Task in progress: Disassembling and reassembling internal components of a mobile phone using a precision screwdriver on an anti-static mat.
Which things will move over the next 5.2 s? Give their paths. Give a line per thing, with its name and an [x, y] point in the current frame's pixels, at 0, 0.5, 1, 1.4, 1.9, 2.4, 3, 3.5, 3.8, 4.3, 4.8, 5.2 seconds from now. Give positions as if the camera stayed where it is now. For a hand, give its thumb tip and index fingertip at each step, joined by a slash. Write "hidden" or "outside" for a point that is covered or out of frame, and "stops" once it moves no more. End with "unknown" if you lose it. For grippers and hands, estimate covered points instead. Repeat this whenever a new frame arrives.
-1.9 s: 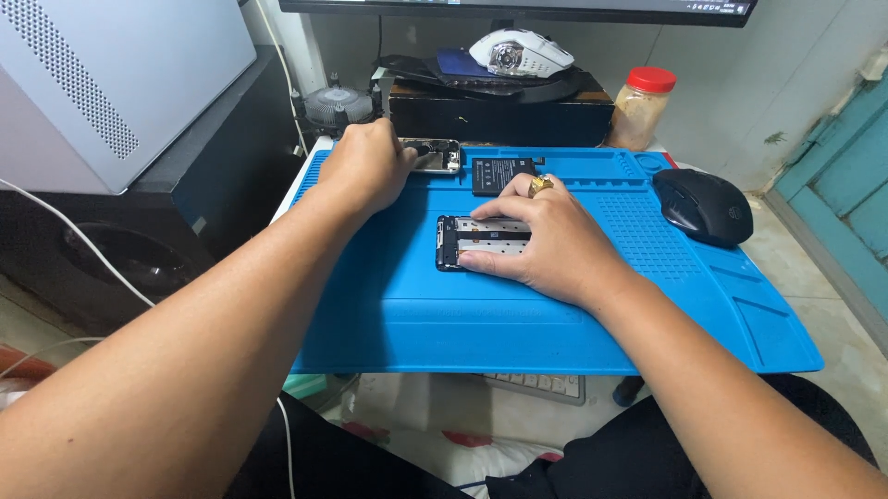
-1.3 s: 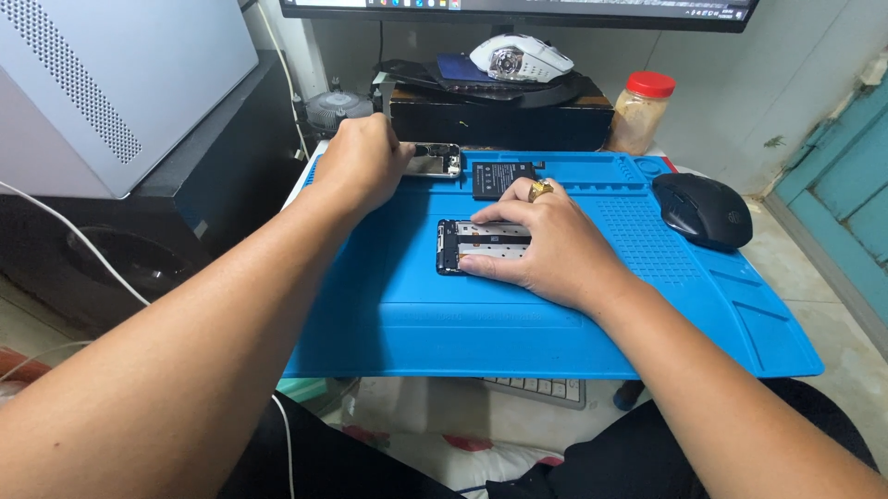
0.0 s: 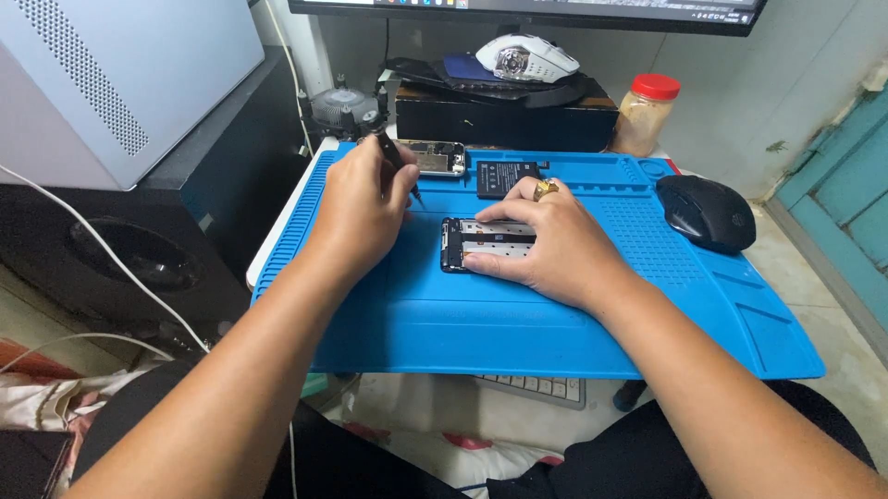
black precision screwdriver: [401, 168] [432, 170] [455, 163] [463, 166] [458, 160] [459, 160] [463, 159] [458, 158] [459, 160] [462, 162] [407, 145] [364, 136]
left hand: [415, 168]/[412, 162] [439, 180]/[418, 110] [446, 184]/[460, 107] [478, 183]/[486, 132] [471, 172]/[483, 111] [472, 166]/[468, 110] [472, 152]/[470, 109] [460, 169]/[465, 101] [461, 176]/[467, 99] [466, 183]/[469, 97] [421, 152]/[385, 76] [383, 143]/[365, 131]

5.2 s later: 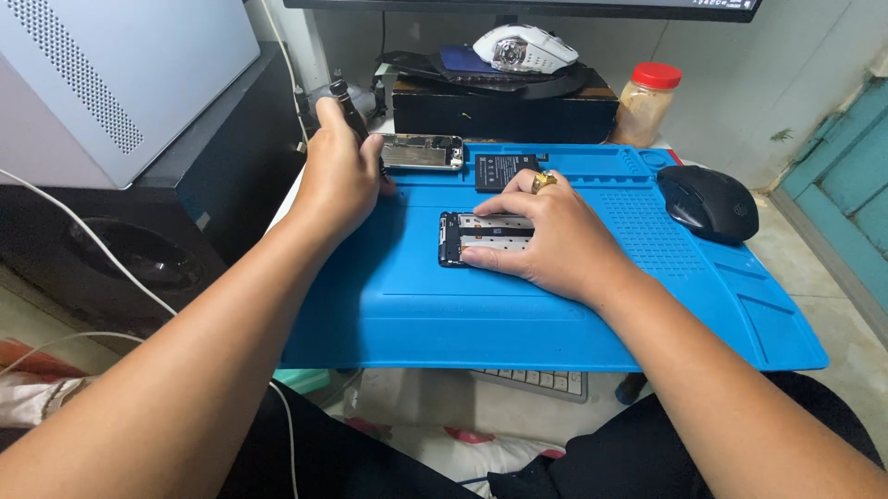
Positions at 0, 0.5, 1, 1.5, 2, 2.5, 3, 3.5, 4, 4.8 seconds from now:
black precision screwdriver: [359, 130] [331, 116] [403, 155] [423, 178] [434, 177] [457, 176] [460, 181] [461, 174] [458, 174] [428, 164]
left hand: [379, 138]/[360, 125] [353, 121]/[329, 118] [418, 163]/[376, 95] [438, 192]/[408, 118] [447, 192]/[426, 106] [454, 197]/[467, 107] [469, 202]/[479, 123] [461, 183]/[475, 107] [463, 190]/[471, 105] [438, 177]/[410, 82]

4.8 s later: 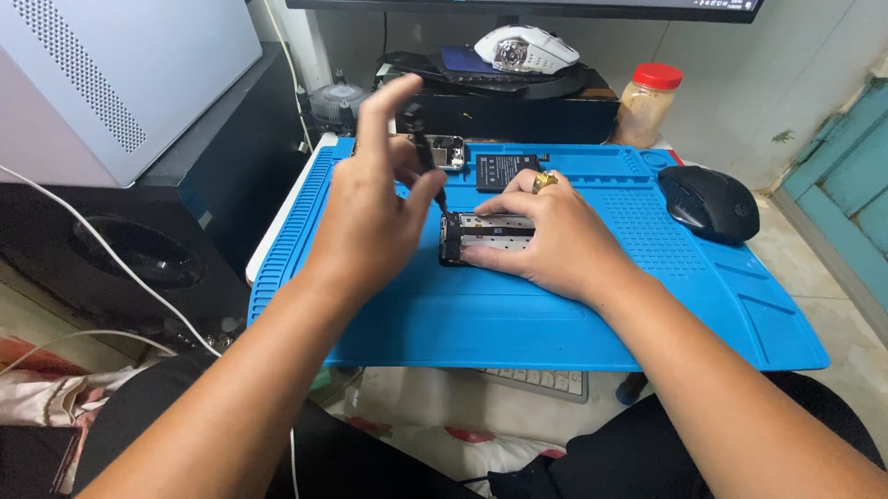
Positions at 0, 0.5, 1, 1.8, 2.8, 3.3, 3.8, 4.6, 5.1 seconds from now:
black precision screwdriver: [429, 164] [338, 133] [343, 120] [405, 170] [445, 165] [443, 163] [438, 164] [434, 165] [428, 164]
left hand: [439, 177]/[412, 82] [360, 128]/[342, 125] [360, 112]/[343, 115] [420, 175]/[385, 109] [446, 186]/[457, 111] [444, 165]/[453, 109] [438, 162]/[453, 105] [442, 176]/[445, 105] [436, 182]/[434, 98]

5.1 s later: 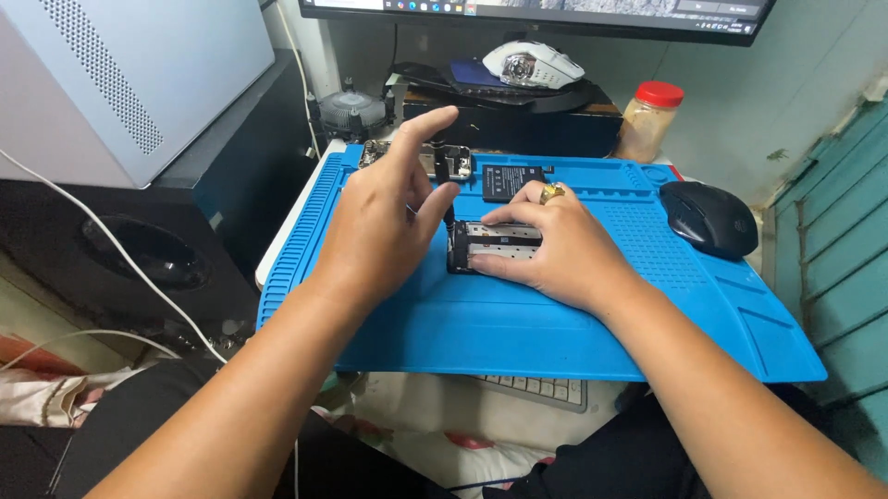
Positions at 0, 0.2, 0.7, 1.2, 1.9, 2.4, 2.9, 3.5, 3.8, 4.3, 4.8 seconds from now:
black precision screwdriver: [443, 173] [441, 174] [440, 172] [394, 154] [351, 115] [449, 211] [464, 202] [327, 191] [317, 208] stops
black phone chassis with silver plate: [509, 248] [509, 248] [509, 248] [509, 248] [509, 248] [509, 248] [509, 248] [509, 248] [509, 248] [530, 235] [584, 156]
small black speaker module: [457, 247] [457, 247] [457, 247] [457, 247] [457, 247] [460, 232] [425, 235] [374, 239] stops
left hand: [450, 191]/[451, 110] [446, 192]/[445, 112] [447, 186]/[446, 112] [405, 155]/[373, 93] [368, 116]/[353, 109] [473, 235]/[441, 251] [465, 228]/[442, 232] [348, 201]/[326, 209] [330, 219]/[321, 226] stops
right hand: [475, 265]/[482, 223] [476, 265]/[483, 223] [475, 263]/[483, 223] [477, 262]/[485, 223] [477, 264]/[493, 227] [478, 267]/[491, 228] [483, 265]/[487, 227] [478, 257]/[493, 223] [523, 238]/[537, 205] [543, 277]/[532, 192] [625, 137]/[635, 88]

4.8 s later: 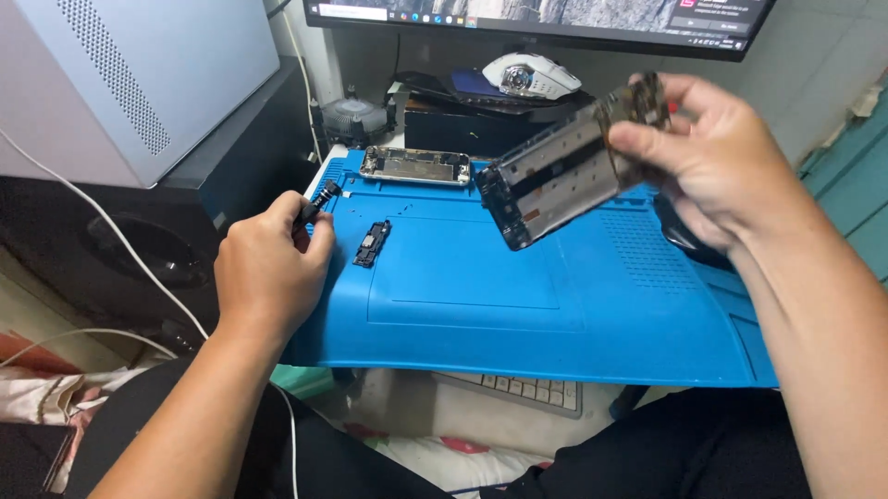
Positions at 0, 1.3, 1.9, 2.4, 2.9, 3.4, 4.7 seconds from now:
black precision screwdriver: [312, 208] [309, 206] [381, 130] [445, 172] [456, 172] [495, 158] [483, 160]
black phone chassis with silver plate: [576, 161] [524, 268] [526, 259] stops
left hand: [325, 217]/[315, 229] [315, 214]/[317, 226] [391, 99]/[411, 128] [467, 178]/[426, 115] [475, 187]/[448, 108] [491, 183]/[521, 106] [487, 176]/[499, 100]
right hand: [615, 144]/[626, 97] [494, 284]/[503, 195] [498, 282]/[490, 233] stops

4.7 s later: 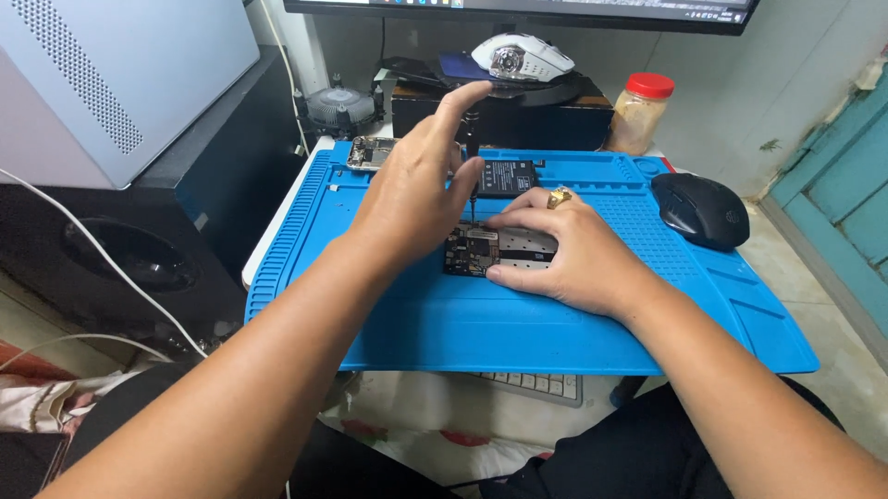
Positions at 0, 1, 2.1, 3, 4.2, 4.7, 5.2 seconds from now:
black precision screwdriver: [472, 150] [459, 156] [469, 154] [474, 151] [445, 159] [458, 157] [484, 152]
left hand: [476, 166]/[486, 86] [466, 173]/[458, 87] [473, 179]/[481, 87] [477, 181]/[492, 86] [456, 171]/[430, 93] [466, 176]/[458, 87] [487, 171]/[508, 87]

